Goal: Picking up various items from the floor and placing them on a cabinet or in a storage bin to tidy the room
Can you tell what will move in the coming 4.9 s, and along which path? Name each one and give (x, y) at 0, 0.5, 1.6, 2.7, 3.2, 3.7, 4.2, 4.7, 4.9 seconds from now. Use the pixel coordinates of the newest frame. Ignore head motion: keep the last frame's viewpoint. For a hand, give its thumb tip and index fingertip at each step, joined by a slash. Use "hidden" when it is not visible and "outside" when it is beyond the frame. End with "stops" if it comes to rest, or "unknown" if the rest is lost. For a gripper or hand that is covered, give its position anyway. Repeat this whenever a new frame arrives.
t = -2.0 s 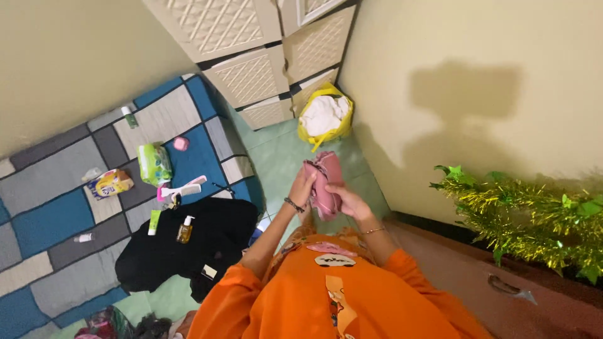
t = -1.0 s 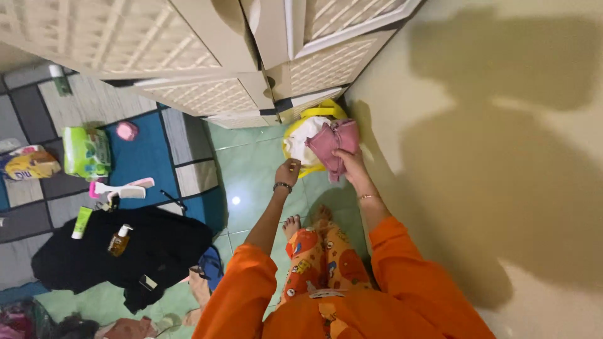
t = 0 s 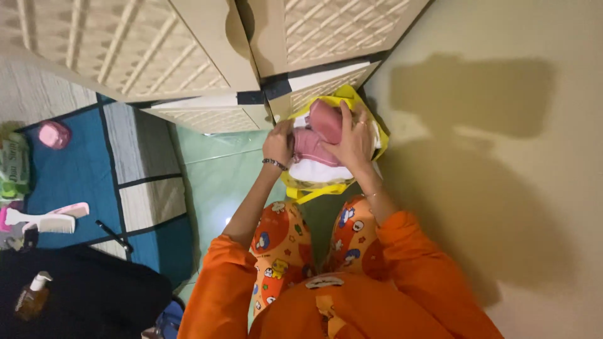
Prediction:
folded pink cloth: (318, 135) (323, 136) (347, 117) (356, 104) stops
left hand: (290, 139)/(291, 123) (295, 139)/(286, 118) (304, 141)/(291, 117) outside outside outside outside outside outside
right hand: (321, 148)/(341, 110) (321, 144)/(339, 116) (317, 135)/(327, 114) outside outside outside outside outside outside

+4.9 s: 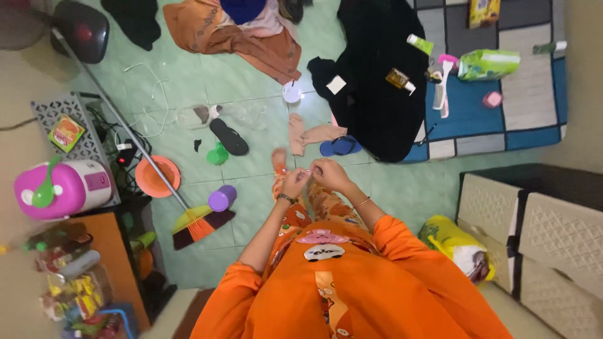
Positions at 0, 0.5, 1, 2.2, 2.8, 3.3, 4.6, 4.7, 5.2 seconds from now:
beige sock: (324, 134) (324, 134) (324, 134) (311, 146) (305, 141) (290, 155) (424, 277) (426, 279) (457, 290)
left hand: (310, 174)/(308, 174) (304, 152)/(301, 152) (315, 143)/(313, 143) (299, 143)/(293, 144) (307, 142)/(298, 136) (292, 153)/(291, 156) (423, 284)/(437, 273) (428, 284)/(438, 274) (456, 286)/(455, 280)
right hand: (313, 172)/(312, 169) (305, 149)/(306, 147) (318, 139)/(320, 138) (321, 143)/(322, 139) (308, 138)/(309, 133) (302, 144)/(302, 141) (427, 292)/(430, 286) (426, 292)/(427, 288) (471, 308)/(470, 302)

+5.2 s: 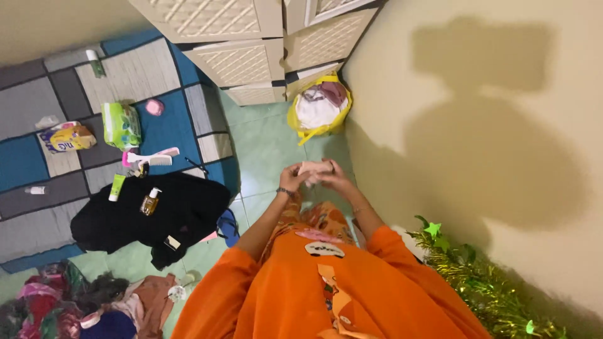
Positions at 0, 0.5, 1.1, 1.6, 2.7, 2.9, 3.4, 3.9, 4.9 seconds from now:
beige sock: (315, 169) (323, 133) (312, 110) (314, 112) hidden hidden hidden hidden hidden
beige sock: (229, 259) (229, 259) (229, 259) (229, 259) (229, 259) (229, 259) (229, 259) (229, 259) (219, 247)
left hand: (311, 170)/(307, 168) (318, 136)/(310, 133) (312, 128)/(310, 126) (319, 128)/(314, 120) (275, 201)/(272, 197) (273, 221)/(269, 218) (260, 276)/(256, 273) (238, 284)/(236, 283) (238, 259)/(237, 259)
right hand: (318, 176)/(323, 160) (324, 136)/(324, 131) (315, 110)/(316, 103) (315, 115)/(316, 108) (275, 208)/(270, 209) (269, 234)/(265, 235) (249, 282)/(245, 282) (224, 296)/(223, 294) (225, 249)/(214, 247)

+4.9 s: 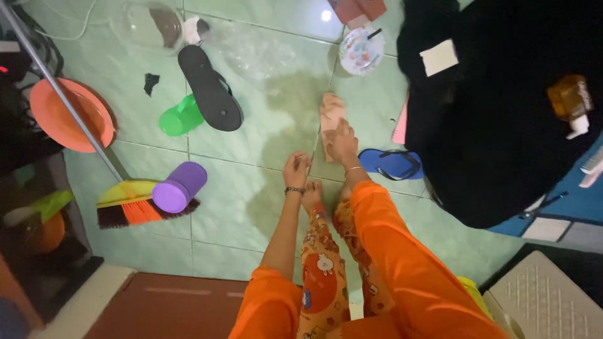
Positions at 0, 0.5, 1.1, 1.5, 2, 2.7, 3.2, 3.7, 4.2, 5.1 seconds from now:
beige sock: (332, 121) (329, 146) outside outside hidden hidden outside outside outside outside
left hand: (302, 159)/(302, 154) (310, 179)/(311, 171) outside outside unknown
right hand: (330, 144)/(339, 120) (329, 149)/(337, 151) outside unknown

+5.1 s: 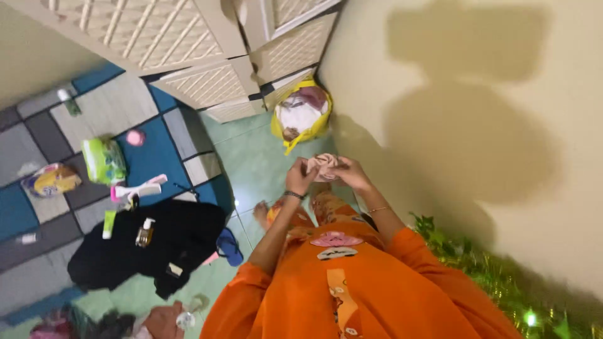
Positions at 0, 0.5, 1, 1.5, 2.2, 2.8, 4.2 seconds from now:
beige sock: (323, 167) (308, 128) (297, 133) hidden hidden hidden hidden
left hand: (315, 166)/(304, 165) (296, 150)/(292, 147) (308, 153)/(301, 145) (309, 152)/(304, 143) (293, 137)/(292, 129) (237, 199)/(230, 193) outside
right hand: (327, 168)/(327, 161) (314, 125)/(314, 120) (300, 128)/(298, 126) (304, 141)/(304, 142) (300, 126)/(298, 123) (240, 177)/(240, 175) outside

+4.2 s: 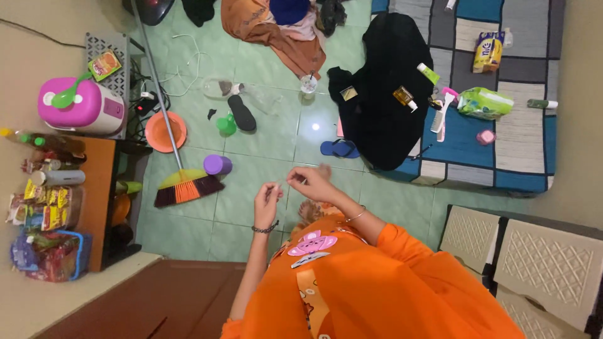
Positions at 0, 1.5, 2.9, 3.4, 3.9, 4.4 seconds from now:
left hand: (277, 188)/(279, 187) (240, 29)/(243, 28) outside outside outside (295, 36)/(292, 39)
right hand: (289, 182)/(289, 180) (241, 10)/(241, 11) outside outside outside (292, 35)/(295, 39)

